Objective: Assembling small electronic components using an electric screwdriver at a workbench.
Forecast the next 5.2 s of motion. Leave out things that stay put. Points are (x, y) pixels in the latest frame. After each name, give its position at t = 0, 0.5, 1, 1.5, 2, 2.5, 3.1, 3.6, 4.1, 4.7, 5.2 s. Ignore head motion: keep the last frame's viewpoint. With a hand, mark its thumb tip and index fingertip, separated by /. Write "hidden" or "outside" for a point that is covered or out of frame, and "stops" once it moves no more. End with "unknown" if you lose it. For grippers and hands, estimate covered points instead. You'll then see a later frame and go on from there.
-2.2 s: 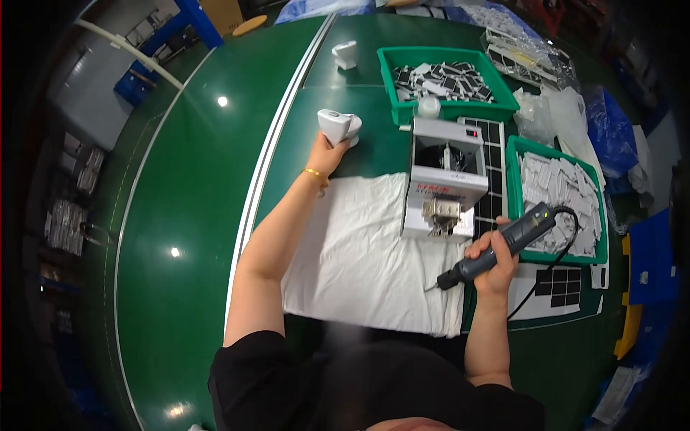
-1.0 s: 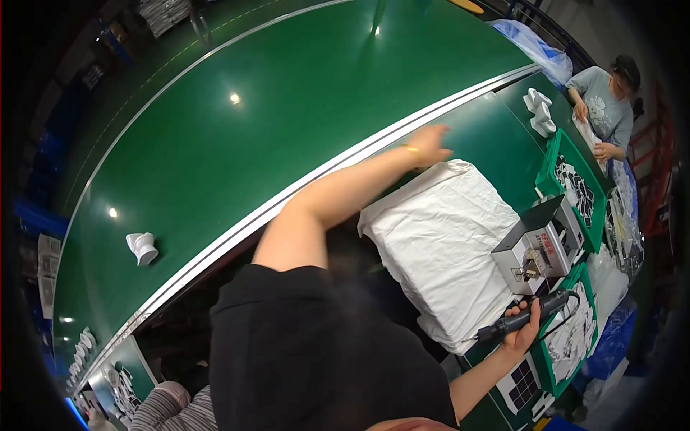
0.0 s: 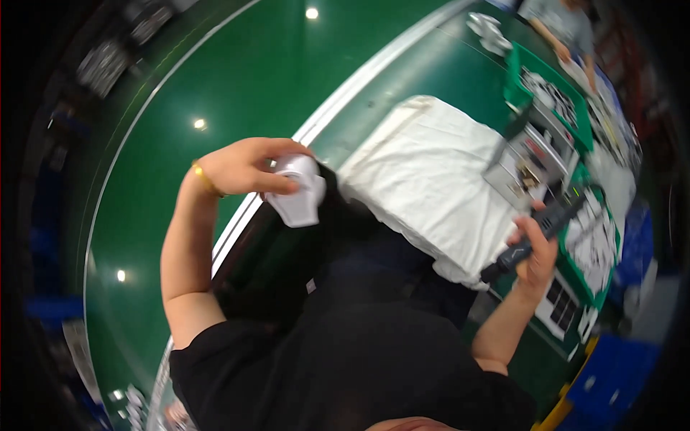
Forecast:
electric screwdriver: (534, 237) (512, 230) (517, 235) (591, 172) (572, 159) (578, 250) (575, 250) (570, 255) (565, 265) (581, 247) (573, 241)
white miniature toilet: (295, 191) (479, 226) (486, 228) (479, 256) (476, 257) (477, 257) (477, 258) (479, 256) (479, 257) (479, 255) (464, 147)
left hand: (295, 185)/(308, 159) (474, 215)/(473, 204) (464, 265)/(491, 198) (454, 287)/(483, 230) (454, 283)/(483, 262) (453, 280)/(483, 261) (453, 281)/(484, 261) (457, 279)/(485, 260) (455, 280)/(484, 260) (456, 278)/(484, 258) (420, 122)/(455, 149)
right hand: (530, 221)/(534, 205) (484, 239)/(497, 212) (495, 240)/(501, 221) (587, 151)/(601, 150) (561, 132)/(575, 123) (539, 231)/(567, 209) (532, 230)/(557, 213) (529, 234)/(553, 218) (522, 240)/(549, 218) (550, 226)/(574, 203) (581, 226)/(586, 214)

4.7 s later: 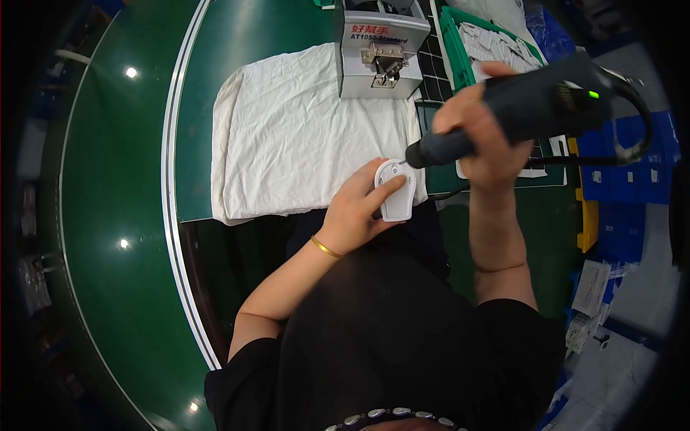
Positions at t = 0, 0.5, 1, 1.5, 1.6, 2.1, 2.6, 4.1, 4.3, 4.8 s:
electric screwdriver: (512, 113) (495, 96) (466, 91) (468, 97) (471, 99) (471, 102) (472, 98) (432, 142) (436, 140) (522, 47)
white miniature toilet: (396, 190) (283, 105) (245, 53) (238, 8) (238, 3) outside stops
white miniature toilet: hidden hidden outside outside outside outside outside (380, 182) (388, 178) (385, 185)
left hand: (395, 215)/(406, 181) (234, 113)/(294, 100) (212, 57)/(263, 44) (248, 19)/(234, 19) (250, 14)/(234, 17) (252, 19)/(244, 16) (134, 352)/(123, 356) (389, 198)/(370, 148) (398, 215)/(369, 144) (394, 219)/(396, 168)
right hand: (453, 113)/(467, 63) (494, 76)/(490, 58) (465, 74)/(458, 60) (475, 83)/(462, 67) (477, 89)/(465, 71) (482, 90)/(467, 71) (482, 71)/(460, 56) (396, 188)/(399, 132) (405, 175)/(407, 133) (509, 22)/outside

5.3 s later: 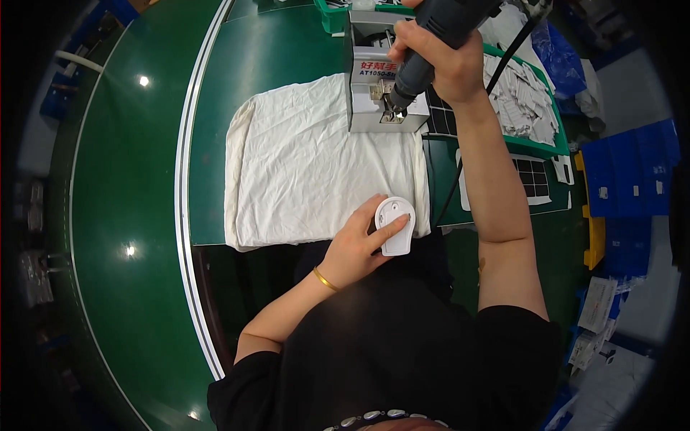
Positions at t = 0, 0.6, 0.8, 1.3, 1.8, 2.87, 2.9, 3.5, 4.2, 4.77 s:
electric screwdriver: (433, 38) (497, 176) (494, 174) (487, 191) (479, 183) (465, 131) (464, 129) (452, 131) (444, 126) (526, 140)
white miniature toilet: (395, 225) (395, 224) (397, 224) (395, 224) (394, 223) (306, 167) (304, 165) (250, 47) (258, 1) (258, 1)
left hand: (394, 252)/(408, 219) (399, 249)/(408, 216) (399, 249)/(409, 217) (401, 249)/(410, 217) (400, 248)/(410, 216) (282, 152)/(340, 156) (278, 148)/(334, 151) (263, 58)/(256, 49) (249, 26)/(225, 23) (349, 227)/(353, 214)
right hand: (406, 33)/(410, 8) (441, 186)/(455, 121) (432, 182)/(445, 135) (427, 197)/(445, 152) (414, 189)/(429, 154) (461, 110)/(457, 97) (459, 109)/(455, 97) (446, 111)/(445, 106) (435, 115)/(431, 115) (513, 130)/(508, 115)

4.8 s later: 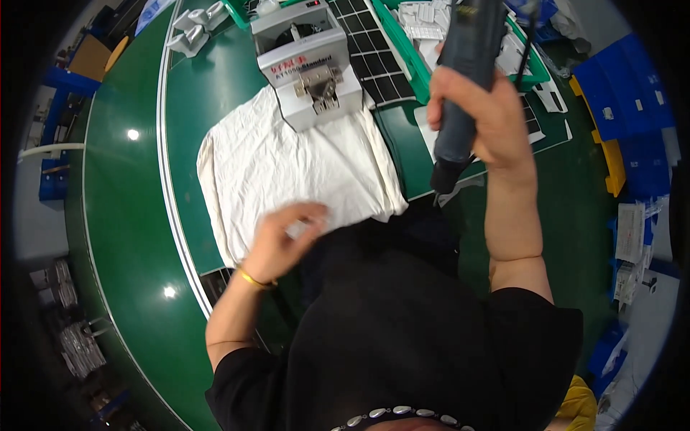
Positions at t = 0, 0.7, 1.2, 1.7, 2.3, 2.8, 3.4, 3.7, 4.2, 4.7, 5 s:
electric screwdriver: (466, 81) (581, 406) (615, 353) (616, 285) (600, 212) (432, 86) (385, 85) (368, 70) (436, 45) (540, 86) (553, 97)
screw feeder machine: (306, 65) (306, 65) (306, 65) (306, 65) (306, 65) (306, 65) (306, 64) (297, 68) (297, 49) stops
stack of black sticker sheets: (371, 48) (371, 48) (371, 48) (371, 48) (371, 48) (371, 48) (371, 48) (371, 48) (371, 48) (361, 53) (355, 56)
left hand: (320, 226)/(322, 212) (377, 179)/(365, 157) (396, 163)/(390, 143) (441, 172)/(434, 154) (444, 196)/(440, 171) (343, 150)/(342, 139) (267, 49)/(267, 30) (257, 54)/(259, 33) (346, 6)/outside (351, 39)/(325, 34) (344, 34)/(319, 37)
right hand: (441, 76)/(436, 60) (610, 209)/(589, 116) (627, 234)/(618, 181) (614, 207)/(603, 166) (610, 96)/(586, 67) (392, 72)/(394, 68) (355, 73)/(365, 67) (346, 59)/(362, 54) (415, 40)/(419, 35) (513, 85)/(511, 72) (527, 98)/(525, 83)

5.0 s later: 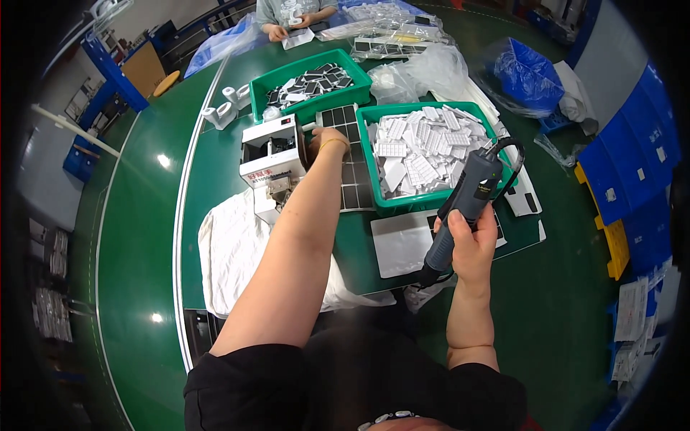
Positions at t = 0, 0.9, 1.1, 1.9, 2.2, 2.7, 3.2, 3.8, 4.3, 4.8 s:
electric screwdriver: (461, 213) (375, 199) (351, 194) (333, 206) (331, 174) stops
stack of black sticker sheets: (347, 158) (300, 81) (265, 82) (262, 116) (281, 116) (343, 154) (410, 79) (388, 98) (380, 101) (380, 101)
left hand: (339, 137)/(320, 137) (278, 36)/(268, 35) (223, 53)/(224, 54) (243, 89)/(245, 85) (249, 92)/(254, 86) (334, 129)/(335, 117) (295, 142)/(289, 119) (311, 203)/(315, 175) (382, 270)/(393, 257) (366, 262)/(369, 240)
right hand: (452, 213)/(457, 197) (361, 189)/(371, 171) (331, 175)/(349, 164) (327, 154)/(330, 152) (383, 215)/(393, 208) (382, 184)/(380, 183) (415, 79)/(415, 82) (382, 90)/(381, 97) (484, 186)/(490, 190) (470, 236)/(485, 219)

